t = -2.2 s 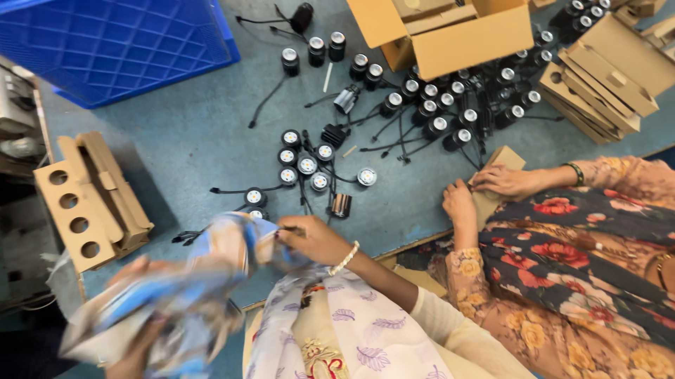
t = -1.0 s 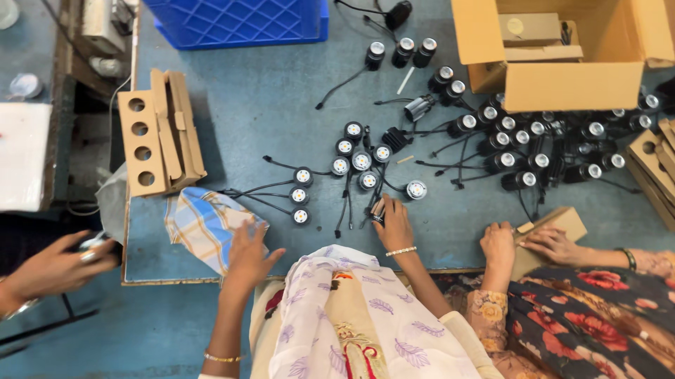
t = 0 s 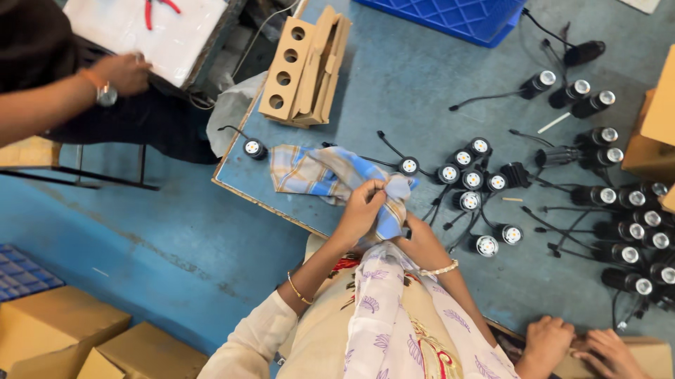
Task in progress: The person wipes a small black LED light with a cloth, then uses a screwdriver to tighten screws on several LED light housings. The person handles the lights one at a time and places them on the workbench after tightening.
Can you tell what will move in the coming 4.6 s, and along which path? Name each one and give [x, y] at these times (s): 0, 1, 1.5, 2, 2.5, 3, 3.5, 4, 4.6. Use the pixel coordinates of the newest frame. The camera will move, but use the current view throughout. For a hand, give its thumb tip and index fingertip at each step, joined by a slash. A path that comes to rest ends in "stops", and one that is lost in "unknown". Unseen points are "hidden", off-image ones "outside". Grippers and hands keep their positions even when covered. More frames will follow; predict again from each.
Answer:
blue and beige plaid cloth: [340, 181] [381, 199] [372, 201] [387, 193] [393, 186] [381, 191] [381, 203] [437, 260] [437, 248]
black LED light with white face: [254, 148] [400, 223] [432, 241] [433, 243] [422, 247] [423, 242] [422, 246] [401, 223] [412, 234]
left hand: [381, 193]/[385, 191] [405, 244]/[404, 207] [432, 264]/[436, 224] [433, 266]/[434, 226] [424, 279]/[444, 244] [431, 267]/[450, 224] [432, 269]/[442, 240] [408, 245]/[412, 205] [414, 252]/[418, 214]
right hand: [390, 237]/[390, 215] [475, 249]/[491, 230] [463, 264]/[464, 249] [456, 267]/[454, 252] [441, 270]/[440, 261] [440, 261]/[447, 244] [441, 264]/[449, 243] [493, 250]/[488, 236] [468, 239]/[465, 224]

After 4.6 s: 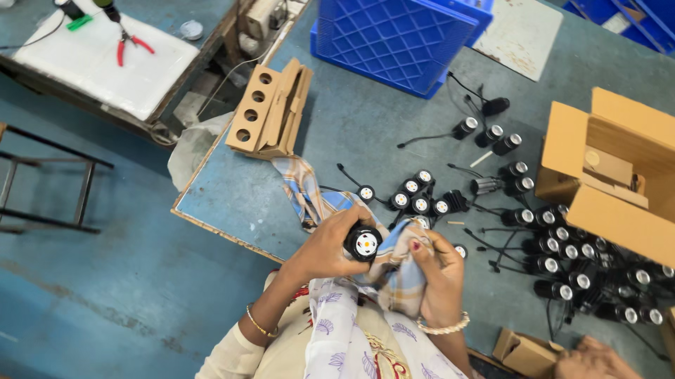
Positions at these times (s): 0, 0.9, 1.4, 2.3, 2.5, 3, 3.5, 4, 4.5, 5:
blue and beige plaid cloth: [390, 258] [377, 215] [381, 210] [384, 225] [371, 228] [358, 240] [355, 221] [323, 234] [447, 232] [396, 204]
black LED light with white face: [364, 243] hidden hidden hidden hidden [362, 165] [399, 248] [401, 260] [431, 283] hidden
left hand: [369, 263]/[370, 226] [350, 245]/[349, 211] [340, 242]/[343, 213] [347, 235]/[350, 210] [366, 230]/[368, 205] [372, 189]/[371, 159] [388, 267]/[401, 241] [392, 271]/[401, 237] [372, 232]/[368, 228] [350, 230]/[362, 212]
right hand: [416, 247]/[413, 234] [348, 249]/[347, 239] [351, 245]/[351, 226] [348, 267]/[351, 245] [339, 249]/[339, 231] [332, 317]/[323, 293] [322, 332]/[309, 317] [334, 336]/[321, 328] [550, 223]/[524, 204] [348, 208]/[350, 191]

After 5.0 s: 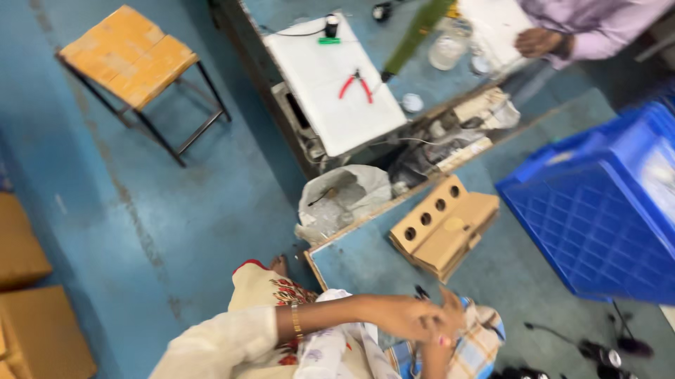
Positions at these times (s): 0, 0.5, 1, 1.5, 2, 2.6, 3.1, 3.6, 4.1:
black finned LED housing with cable: [331, 25] [331, 25] [331, 25] outside [332, 4] stops
green-handled screwdriver: [330, 41] [330, 41] [330, 41] [330, 41] [330, 41] outside outside outside outside
left hand: [435, 345]/[448, 330] [302, 222]/[318, 229] [231, 104]/[244, 111] [246, 3]/[251, 3] outside outside outside outside outside
right hand: [421, 301]/[435, 289] [338, 216]/[348, 227] [323, 159]/[328, 165] [333, 15]/outside [332, 10]/[342, 16] [331, 21]/[340, 8] [332, 17]/[343, 10] [336, 11]/[344, 9] [343, 19]/[349, 15]

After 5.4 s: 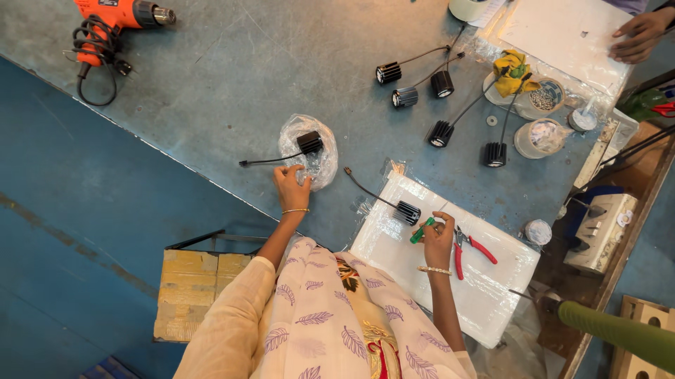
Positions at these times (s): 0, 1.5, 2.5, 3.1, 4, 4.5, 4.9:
green-handled screwdriver: [424, 228] [425, 240] [452, 231] [438, 235] [425, 200] [424, 201] [452, 206]
left hand: [310, 179]/[303, 168] [305, 186]/[301, 183] [416, 217]/[420, 212] [409, 227]/[414, 214] [411, 214]/[421, 198] [415, 217]/[423, 202] [416, 217]/[427, 200]
right hand: [427, 226]/[433, 214] [424, 234]/[429, 222] [426, 225]/[426, 218] [416, 237]/[417, 230] [422, 207]/[424, 204] [425, 209]/[428, 205] [451, 217]/[457, 202]

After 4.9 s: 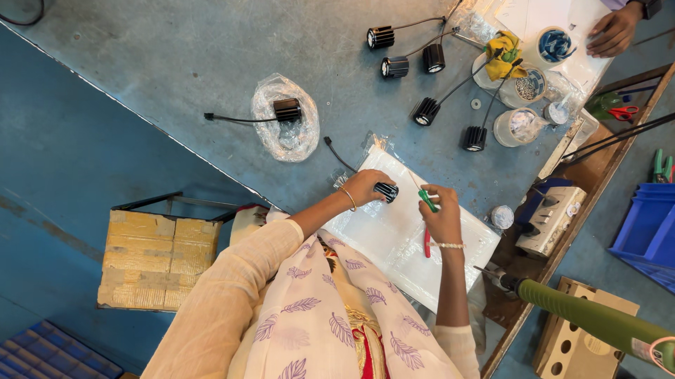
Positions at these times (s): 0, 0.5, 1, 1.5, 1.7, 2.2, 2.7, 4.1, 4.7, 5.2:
green-handled screwdriver: [426, 198] [430, 200] [427, 199] [426, 199] [426, 198] [416, 195] [417, 197] [435, 196] [440, 200] [440, 206]
right hand: [419, 201]/[425, 186] [424, 204]/[435, 187] [421, 203]/[430, 185] [421, 203]/[429, 186] [421, 201]/[426, 188] [413, 198]/[417, 188] [409, 196]/[416, 188] [429, 192]/[435, 184] [438, 195]/[438, 193] [436, 203]/[438, 198]

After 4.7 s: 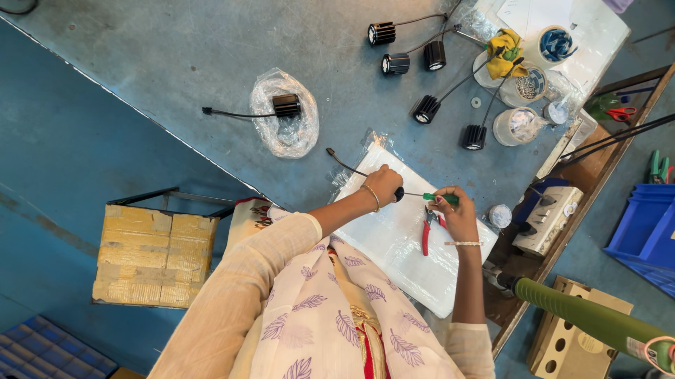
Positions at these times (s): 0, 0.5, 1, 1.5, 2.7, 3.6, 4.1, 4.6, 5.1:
black finned LED housing with cable: [397, 193] [396, 193] [394, 194] [390, 192] [390, 192] [389, 191] [391, 191] [389, 190] [375, 166]
green-handled screwdriver: [440, 198] [439, 204] [434, 202] [432, 202] [429, 198] [429, 196] [431, 195] [426, 190] [468, 186]
left hand: [392, 199]/[393, 190] [392, 200]/[393, 189] [389, 202]/[391, 191] [386, 202]/[391, 189] [385, 200]/[391, 188] [386, 200]/[392, 187] [386, 200]/[391, 187] [383, 199]/[390, 185] [373, 181]/[383, 157]
right hand: [438, 193]/[438, 191] [436, 201]/[438, 196] [436, 192]/[430, 194] [434, 194]/[429, 197] [425, 190]/[434, 188] [427, 188]/[428, 198] [427, 188]/[431, 197] [421, 187]/[427, 192] [484, 168]/[481, 172]

